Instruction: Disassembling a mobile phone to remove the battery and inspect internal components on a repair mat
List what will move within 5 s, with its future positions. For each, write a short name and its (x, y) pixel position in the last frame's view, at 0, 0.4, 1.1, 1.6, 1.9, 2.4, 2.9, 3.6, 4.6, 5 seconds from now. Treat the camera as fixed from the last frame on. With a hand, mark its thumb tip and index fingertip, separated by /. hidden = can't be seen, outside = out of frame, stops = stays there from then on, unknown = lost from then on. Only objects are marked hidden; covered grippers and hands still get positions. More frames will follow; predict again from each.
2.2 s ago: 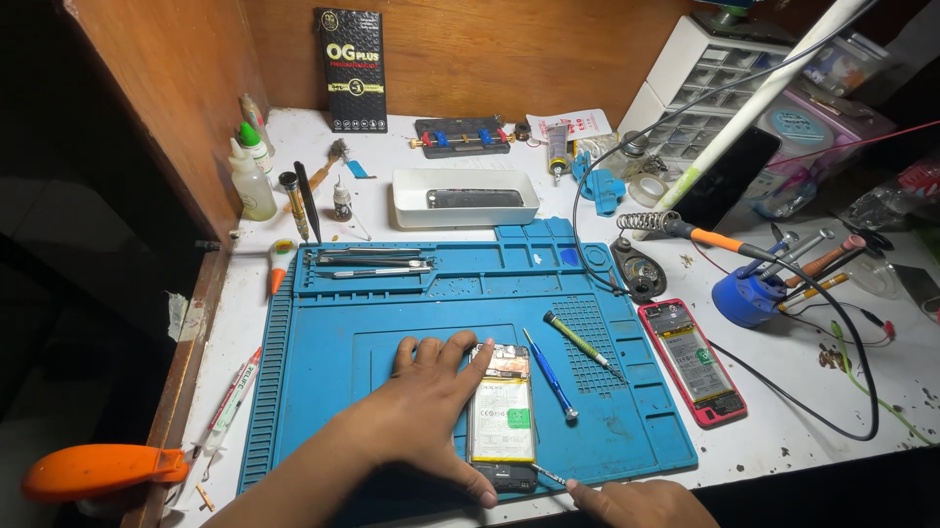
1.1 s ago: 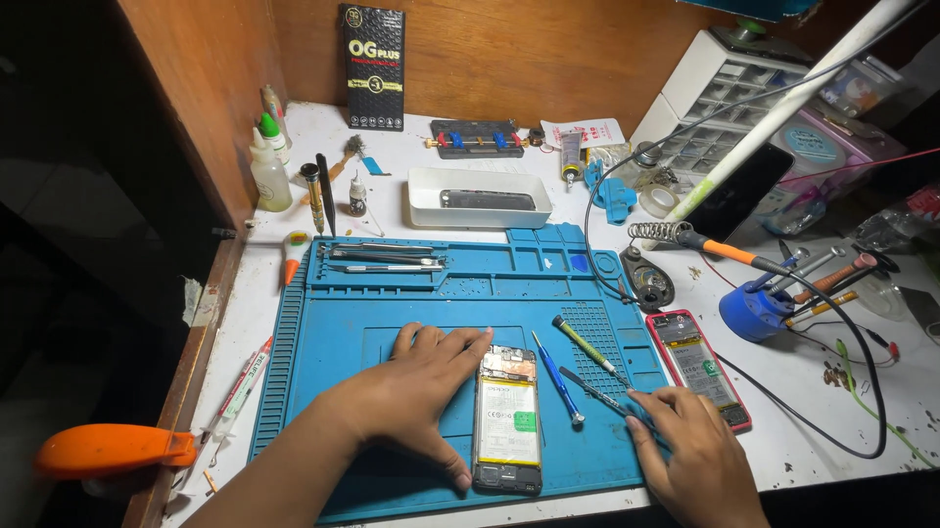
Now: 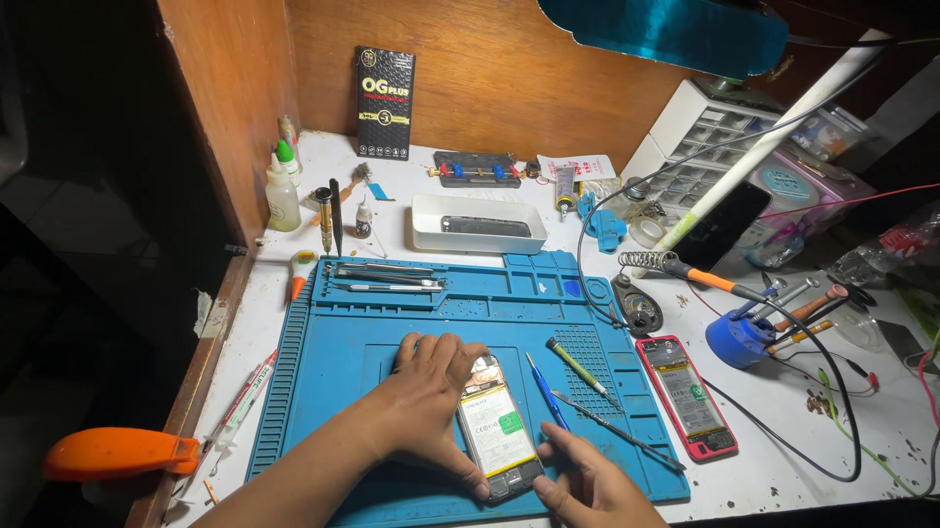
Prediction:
opened phone chassis: (496, 428) (500, 428) (491, 414) (491, 355) (486, 347) (482, 336) (483, 337) (472, 339) stops
silver phone battery with yellow edges: (496, 430) (500, 429) (493, 417) (494, 362) (489, 355) (486, 345) stops
left hand: (480, 499)/(487, 351) (482, 493)/(488, 342) (477, 466)/(479, 317) (450, 314)/(474, 328) (456, 319)/(470, 323) (460, 321)/(480, 330) (461, 323)/(474, 342) (445, 318)/(441, 337) (453, 323)/(447, 352) (452, 324)/(441, 356)
right hand: (539, 487)/(546, 426) (541, 439)/(524, 408) (521, 416)/(511, 427) (523, 365)/(500, 366) (511, 352)/(506, 329) (477, 352)/(467, 339) (479, 352)/(468, 345) (467, 384)/(473, 364) (463, 379)/(466, 373) (465, 379)/(463, 368)

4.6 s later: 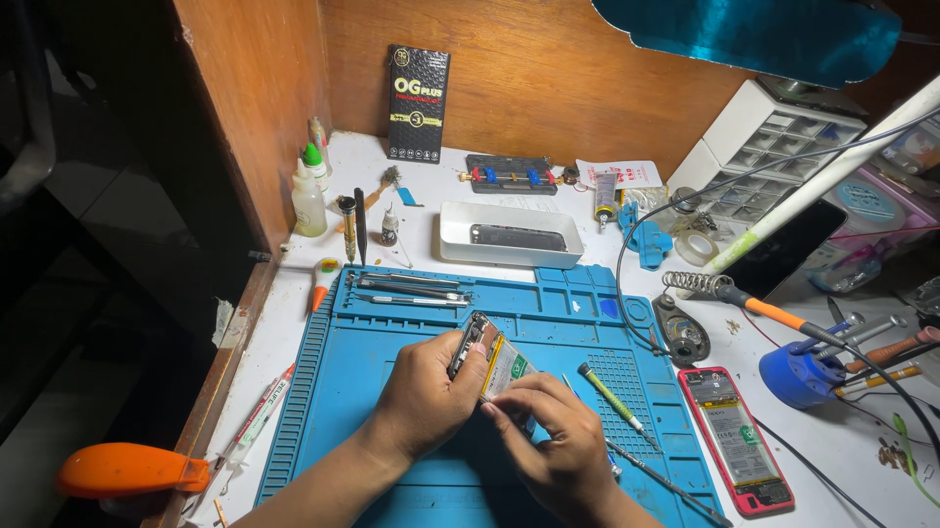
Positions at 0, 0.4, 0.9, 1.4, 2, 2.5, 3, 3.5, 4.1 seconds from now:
left hand: (480, 346)/(471, 377) (479, 347)/(465, 380) (479, 351)/(469, 378) (481, 349)/(474, 376) (494, 367)/(474, 392) stops
right hand: (488, 410)/(491, 404) (490, 411)/(488, 399) (487, 412)/(488, 403) (568, 355)/(560, 345) (527, 386)/(531, 378) (522, 388)/(525, 391) stops

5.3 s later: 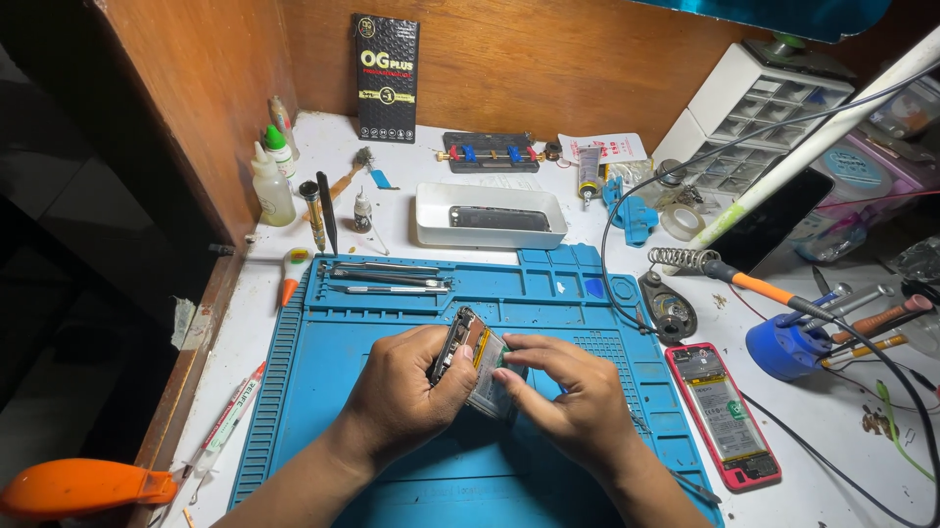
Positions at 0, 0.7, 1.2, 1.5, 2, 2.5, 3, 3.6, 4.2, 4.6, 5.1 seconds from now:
silver phone battery with yellow edges: (491, 375) (492, 377) (488, 376) (485, 375) (489, 377) (488, 377) (478, 380) (468, 369) stops
left hand: (467, 352)/(442, 378) (460, 348)/(449, 363) (472, 343)/(480, 346) (470, 340)/(477, 345) (473, 345)/(481, 353) (481, 349)/(488, 325) (469, 330)/(474, 349) (449, 315)/(455, 337) (448, 315)/(451, 340) (446, 317)/(452, 326) (447, 319)/(457, 328)
right hand: (499, 378)/(503, 361) (509, 375)/(517, 377) (506, 370)/(521, 376) (499, 371)/(515, 371) (493, 382)/(517, 377) (503, 372)/(521, 384) (497, 368)/(516, 385) (476, 373)/(505, 363) (485, 360)/(502, 362) (491, 353)/(493, 349) (502, 359)/(500, 351)

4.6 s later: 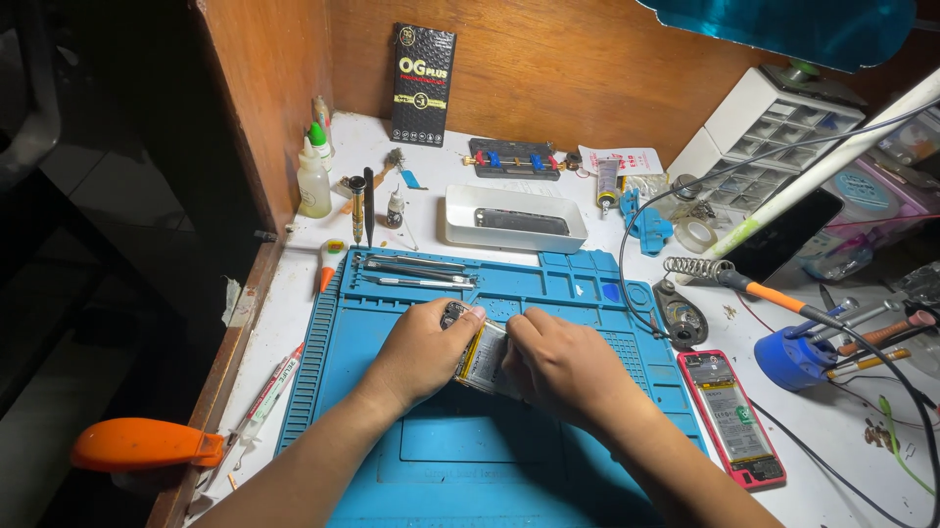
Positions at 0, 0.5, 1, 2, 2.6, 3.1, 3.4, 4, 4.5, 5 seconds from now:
opened phone chassis: (491, 358) (494, 359) (495, 360) (486, 369) (489, 370) (495, 375) (493, 377) (495, 381) stops
silver phone battery with yellow edges: (493, 361) (497, 363) (499, 364) (489, 372) (490, 373) (497, 377) (496, 380) stops
left hand: (478, 311)/(480, 321) (479, 312)/(485, 323) (476, 311)/(483, 320) (482, 324)/(485, 339) (476, 325)/(478, 341) (483, 326)/(481, 338) (480, 330)/(480, 341) stops
right hand: (516, 348)/(518, 345) (527, 353)/(525, 347) (521, 359)/(522, 360) (514, 362)/(523, 366) (514, 362)/(522, 369) (517, 362)/(528, 369) (514, 367)/(523, 349) (503, 379)/(514, 370) (506, 383)/(516, 378) (489, 403)/(500, 383)

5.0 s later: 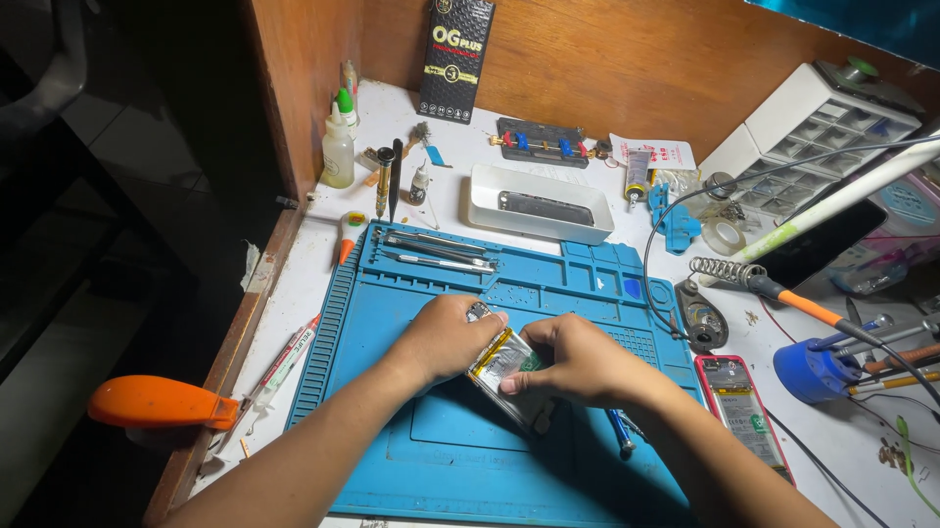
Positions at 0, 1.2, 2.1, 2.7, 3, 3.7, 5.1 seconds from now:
opened phone chassis: (508, 373) (507, 379) (506, 382) (510, 379) (509, 381) (523, 417) (521, 423)
silver phone battery with yellow edges: (513, 375) (514, 380) (515, 384) (517, 382) (516, 383) (527, 415) (529, 425)
left hand: (501, 321)/(497, 333) (504, 329)/(498, 337) (507, 328)/(488, 347) (508, 329)/(500, 335) (507, 330)/(497, 335) (531, 359)/(477, 276) (551, 497)/(509, 353)
right hand: (504, 391)/(517, 372) (491, 390)/(504, 374) (503, 382)/(512, 378) (516, 408)/(528, 400) (515, 400)/(522, 396) (531, 417)/(550, 414) (522, 440)/(547, 438)

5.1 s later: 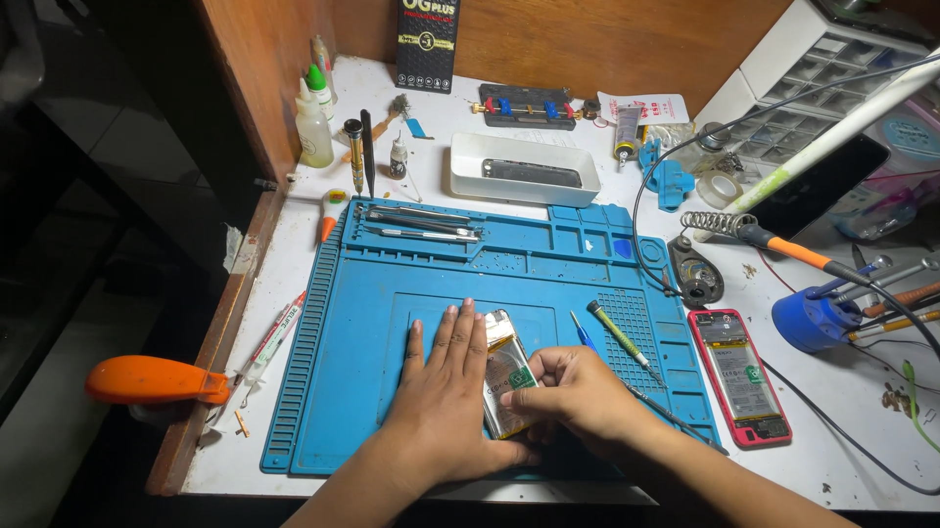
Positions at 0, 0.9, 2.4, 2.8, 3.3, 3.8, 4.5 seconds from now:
silver phone battery with yellow edges: (510, 386) (557, 299) (546, 291) (541, 297) (557, 278) (533, 264) (517, 273)
left hand: (538, 455)/(480, 315) (537, 330)/(509, 271) (537, 284)/(519, 293) (535, 272)/(531, 278) (559, 313)/(555, 294) (536, 290)/(534, 287) (521, 264)/(517, 257)
right hand: (503, 400)/(528, 397) (571, 307)/(561, 312) (561, 278)/(537, 287) (555, 280)/(537, 292) (582, 251)/(556, 265) (545, 296)/(538, 292) (541, 293)/(550, 304)

